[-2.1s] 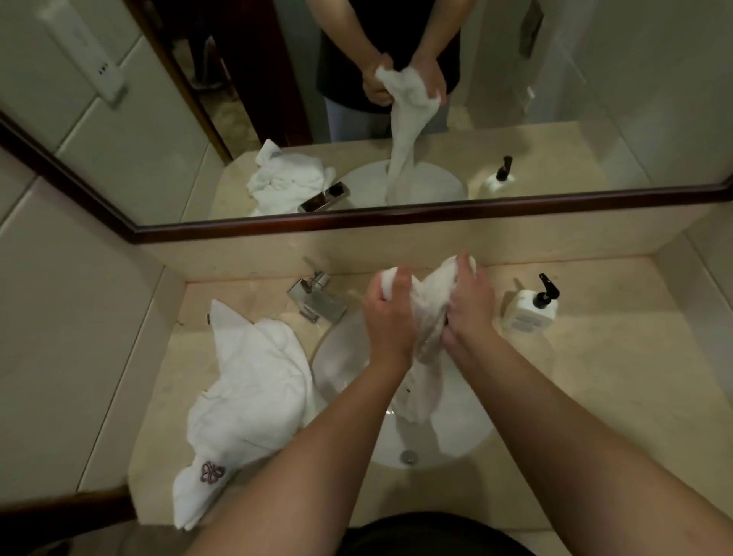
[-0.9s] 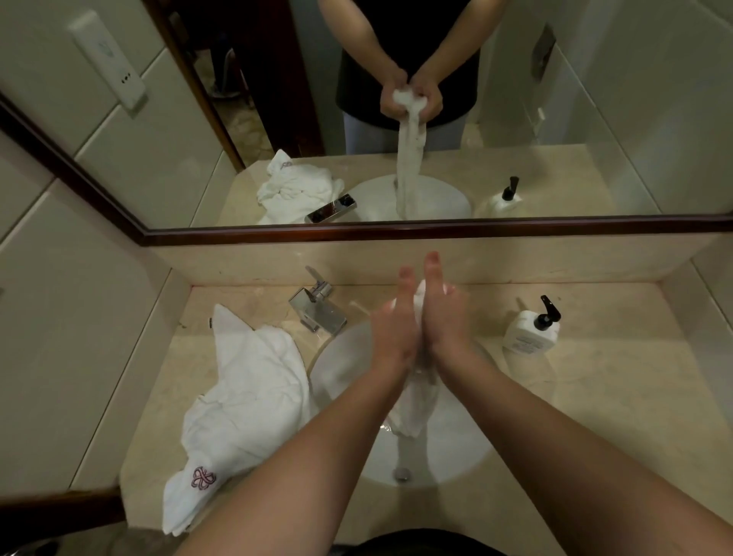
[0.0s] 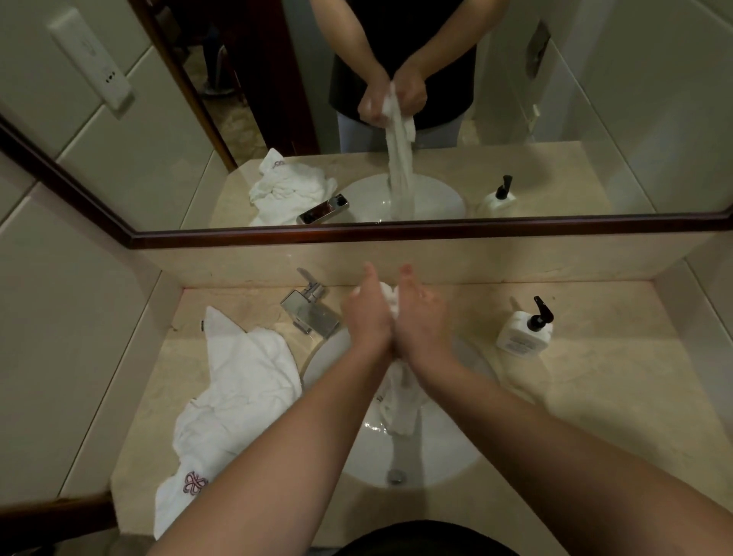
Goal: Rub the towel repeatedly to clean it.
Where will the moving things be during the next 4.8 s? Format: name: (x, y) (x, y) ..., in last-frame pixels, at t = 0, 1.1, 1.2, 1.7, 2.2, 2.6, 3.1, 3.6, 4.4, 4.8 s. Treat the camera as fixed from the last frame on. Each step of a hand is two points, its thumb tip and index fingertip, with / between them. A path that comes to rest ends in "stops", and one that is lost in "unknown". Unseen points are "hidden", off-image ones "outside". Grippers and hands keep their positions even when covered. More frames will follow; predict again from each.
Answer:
small wet white towel: (400, 373) (405, 370) (392, 370) (409, 375) (396, 379) (422, 364) (403, 361) (402, 351) (409, 359) (402, 374)
left hand: (372, 267)/(393, 293) (370, 262)/(409, 307) (355, 255)/(389, 296) (378, 265)/(408, 297) (368, 269)/(392, 298) (389, 269)/(413, 311) (360, 257)/(386, 298) (361, 289)/(368, 300) (373, 266)/(414, 300) (354, 262)/(400, 293)
right hand: (407, 262)/(392, 302) (416, 249)/(398, 287) (403, 263)/(385, 299) (419, 250)/(398, 289) (413, 261)/(396, 299) (438, 242)/(416, 288) (414, 251)/(410, 284) (440, 266)/(430, 271) (419, 237)/(398, 282) (422, 246)/(392, 291)

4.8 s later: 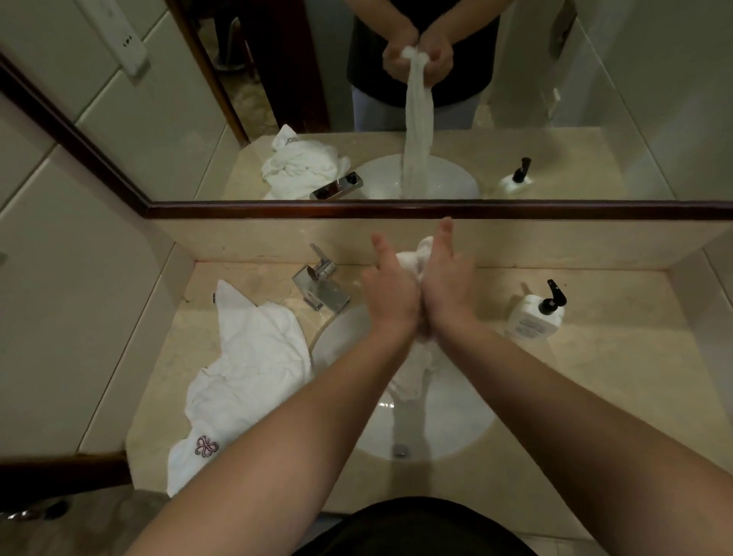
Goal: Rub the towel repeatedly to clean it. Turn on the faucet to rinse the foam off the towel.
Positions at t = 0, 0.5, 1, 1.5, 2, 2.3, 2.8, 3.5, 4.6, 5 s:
small wet white towel: (417, 344) (385, 338) (322, 340) (308, 327) (303, 321) (301, 322) (310, 321) (367, 329) (386, 326) (389, 309)
left hand: (375, 231)/(418, 265) (343, 265)/(371, 288) (311, 306)/(301, 300) (296, 304)/(290, 299) (303, 303)/(298, 301) (303, 304)/(298, 301) (303, 309)/(316, 291) (355, 288)/(358, 309) (368, 267)/(374, 289) (390, 256)/(387, 279)
right hand: (444, 217)/(410, 262) (392, 258)/(381, 290) (315, 292)/(307, 307) (306, 253)/(310, 276) (316, 244)/(325, 261) (320, 244)/(327, 261) (319, 264)/(314, 292) (377, 274)/(367, 293) (415, 256)/(405, 284) (409, 241)/(397, 266)

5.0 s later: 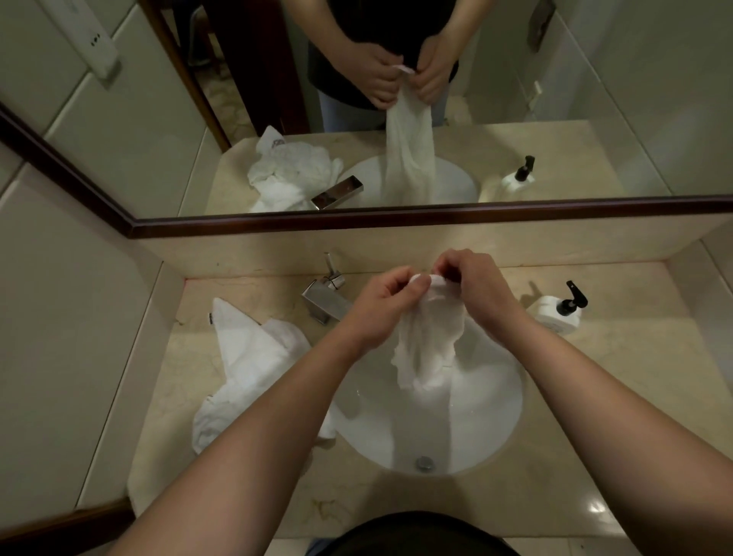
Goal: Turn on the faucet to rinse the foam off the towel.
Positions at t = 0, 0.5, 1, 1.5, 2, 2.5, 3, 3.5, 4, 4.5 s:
small wet white towel: (429, 332) (406, 317) (388, 303) (391, 348) (389, 355) (393, 357) (393, 354) stops
left hand: (427, 276)/(425, 300) (391, 256)/(391, 279) (347, 253)/(357, 266) (357, 323)/(363, 336) (362, 355)/(356, 342) (380, 355)/(368, 357) (370, 333)/(371, 336) (391, 342)/(378, 328) (387, 325)/(376, 331) (380, 321)/(383, 329)
right hand: (447, 259)/(432, 284) (449, 277)/(442, 303) (441, 219)/(430, 250) (420, 325)/(425, 329) (409, 340)/(414, 325) (398, 345)/(407, 339) (411, 331)/(412, 330) (396, 340)/(397, 328) (399, 319)/(403, 336) (398, 325)/(396, 335)

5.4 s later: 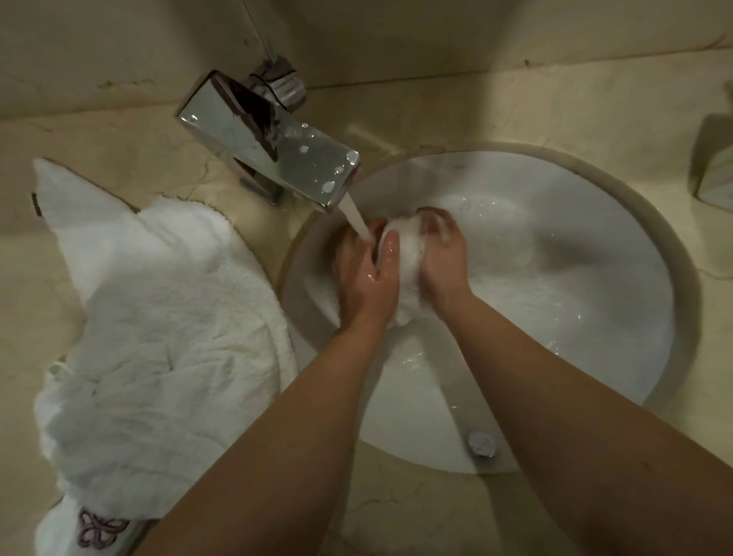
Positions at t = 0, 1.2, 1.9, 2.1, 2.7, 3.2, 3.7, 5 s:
small wet white towel: (405, 264) (412, 227) (410, 254) (401, 238) (398, 261) (405, 252) (406, 254) (399, 245)
left hand: (392, 232)/(387, 220) (386, 208)/(390, 225) (396, 205)/(400, 230) (365, 187)/(381, 209) (383, 230)/(386, 225) (394, 211)/(395, 230) (390, 210)/(391, 224) (372, 205)/(385, 220)
right hand: (427, 219)/(415, 214) (425, 196)/(414, 218) (439, 202)/(428, 220) (430, 195)/(415, 203) (407, 236)/(395, 218) (416, 213)/(412, 223) (419, 204)/(413, 229) (410, 218)/(394, 200)

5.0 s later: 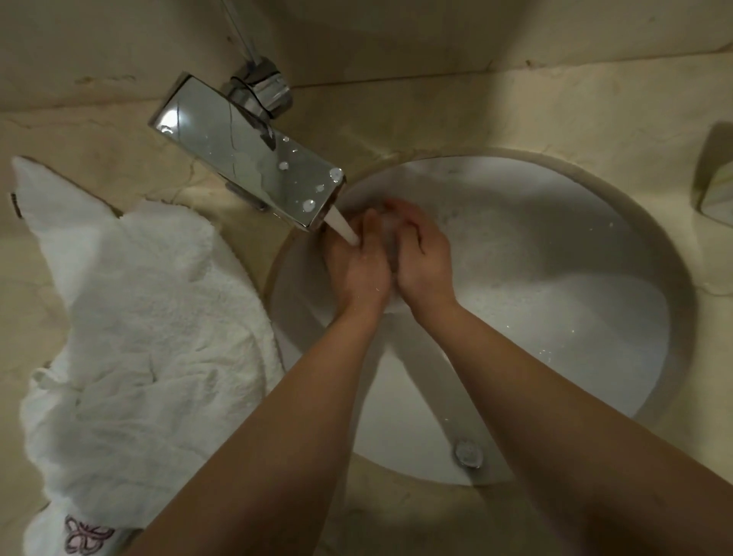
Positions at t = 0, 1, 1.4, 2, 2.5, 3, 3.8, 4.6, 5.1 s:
small wet white towel: (391, 252) (403, 241) (385, 247) (390, 260) (397, 257) (392, 242) (387, 253) (380, 264) (393, 248)
left hand: (363, 211)/(378, 225) (381, 214)/(389, 227) (387, 222)/(350, 244) (362, 225)/(373, 229) (381, 248)/(390, 232) (381, 227)/(382, 231) (385, 221)/(349, 248) (377, 235)/(363, 243) (370, 230)/(389, 226)
right hand: (403, 224)/(387, 204) (398, 213)/(398, 235) (400, 219)/(403, 226) (414, 235)/(409, 229) (397, 255)/(398, 226) (399, 229)/(401, 229) (397, 222)/(401, 241) (397, 232)/(384, 214) (387, 247)/(400, 228)

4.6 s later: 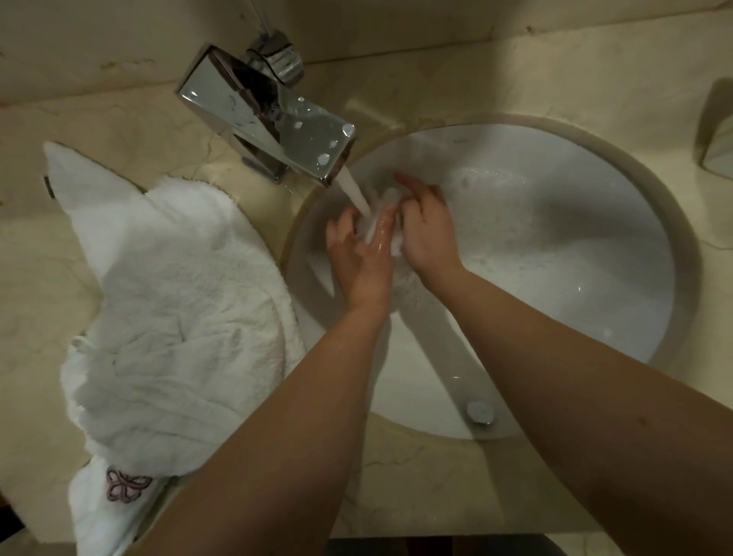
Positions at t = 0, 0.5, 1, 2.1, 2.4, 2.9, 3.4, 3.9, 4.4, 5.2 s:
small wet white towel: (389, 235) (401, 220) (405, 210) (402, 213) (403, 237) (406, 232) (402, 219) (400, 235) (396, 214) (392, 232)
left hand: (386, 205)/(372, 215) (379, 201)/(397, 199) (385, 181)/(396, 203) (401, 173)/(380, 186) (393, 209)/(390, 212) (381, 208)/(394, 205) (390, 188)/(395, 202) (382, 194)/(393, 206) (393, 183)/(366, 184) (379, 195)/(403, 210)
right hand: (406, 202)/(392, 187) (396, 217)/(408, 202) (391, 196)/(405, 203) (409, 211)/(424, 200) (429, 213)/(430, 212) (397, 219)/(402, 215) (404, 189)/(404, 207) (400, 187)/(404, 215) (416, 182)/(406, 185) (404, 208)/(395, 194)

